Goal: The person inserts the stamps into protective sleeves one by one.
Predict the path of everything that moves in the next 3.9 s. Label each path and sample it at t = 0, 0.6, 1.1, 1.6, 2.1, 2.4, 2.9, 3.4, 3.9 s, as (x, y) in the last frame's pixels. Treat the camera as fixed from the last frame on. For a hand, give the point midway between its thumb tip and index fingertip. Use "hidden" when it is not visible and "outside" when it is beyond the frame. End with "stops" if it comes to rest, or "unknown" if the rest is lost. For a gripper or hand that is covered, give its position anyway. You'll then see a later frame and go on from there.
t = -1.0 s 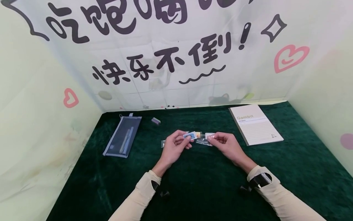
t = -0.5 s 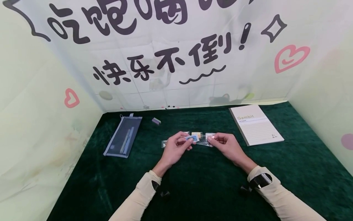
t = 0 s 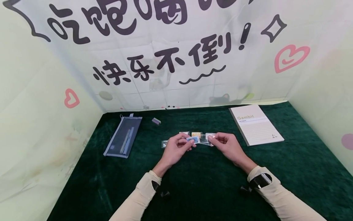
blue postage stamp: (193, 141) (195, 141) (197, 139) (199, 142) (200, 142) (201, 143) stops
clear plastic stamp sleeve: (206, 139) (205, 141) (205, 140) (203, 142) (202, 142) stops

